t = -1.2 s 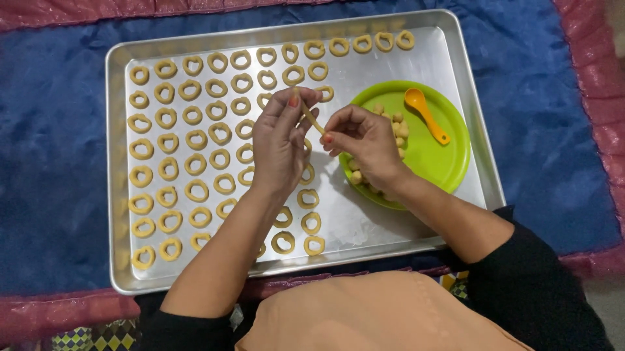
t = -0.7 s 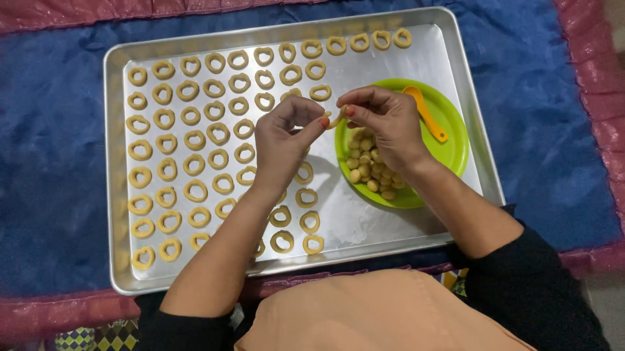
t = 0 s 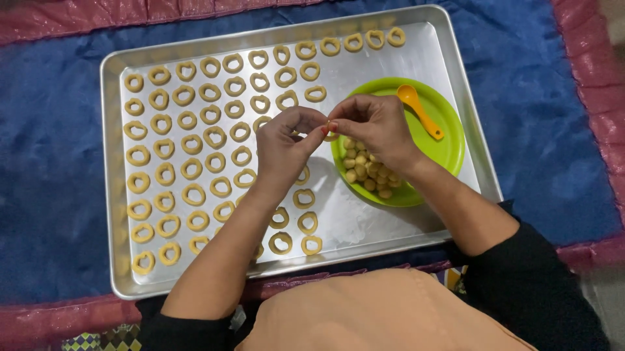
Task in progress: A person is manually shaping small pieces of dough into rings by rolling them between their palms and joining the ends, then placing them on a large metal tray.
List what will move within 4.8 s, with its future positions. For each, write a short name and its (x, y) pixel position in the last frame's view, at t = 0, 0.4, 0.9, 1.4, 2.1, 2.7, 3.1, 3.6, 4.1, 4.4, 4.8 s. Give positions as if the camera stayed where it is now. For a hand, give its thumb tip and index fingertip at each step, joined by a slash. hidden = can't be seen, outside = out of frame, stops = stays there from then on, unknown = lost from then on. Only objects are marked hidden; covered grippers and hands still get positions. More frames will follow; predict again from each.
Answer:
dough strip shaped into a ring: (331, 134) (388, 67) (422, 28) (422, 22) (420, 26) (421, 26) (423, 23) (424, 29) stops
left hand: (327, 129)/(327, 122) (324, 131)/(315, 101) (318, 125)/(312, 101) (317, 124)/(312, 101) (313, 121)/(308, 101) (313, 123)/(308, 103) (313, 123)/(308, 104) (310, 123)/(305, 104) (284, 103)/(283, 87) (293, 109)/(294, 96) (256, 98)/(312, 76)
right hand: (326, 128)/(330, 119) (387, 64)/(386, 58) (433, 20)/(428, 22) (433, 14)/(425, 13) (442, 30)/(431, 25) (436, 27)/(429, 23) (433, 25)/(429, 19) (447, 21)/(434, 22) (357, 142)/(354, 139) (360, 136)/(360, 126) (302, 167)/(290, 147)

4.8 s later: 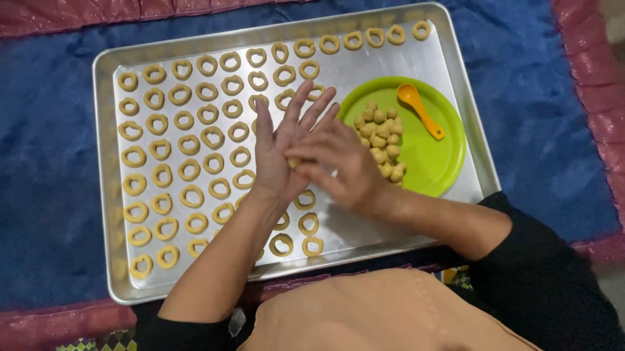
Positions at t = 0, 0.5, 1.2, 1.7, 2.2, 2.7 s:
small yellow dough piece: (294, 162) (298, 141) (275, 159) (284, 151) (293, 143) (274, 160)
left hand: (252, 102)/(309, 79) (232, 110)/(307, 74) (214, 105)/(287, 71) (217, 110)/(297, 68) (218, 108)/(299, 70) (219, 106)/(298, 73)
right hand: (299, 171)/(286, 152) (291, 197)/(298, 115) (285, 235)/(275, 163) (290, 220)/(279, 146) (288, 195)/(292, 122) (289, 234)/(273, 166)

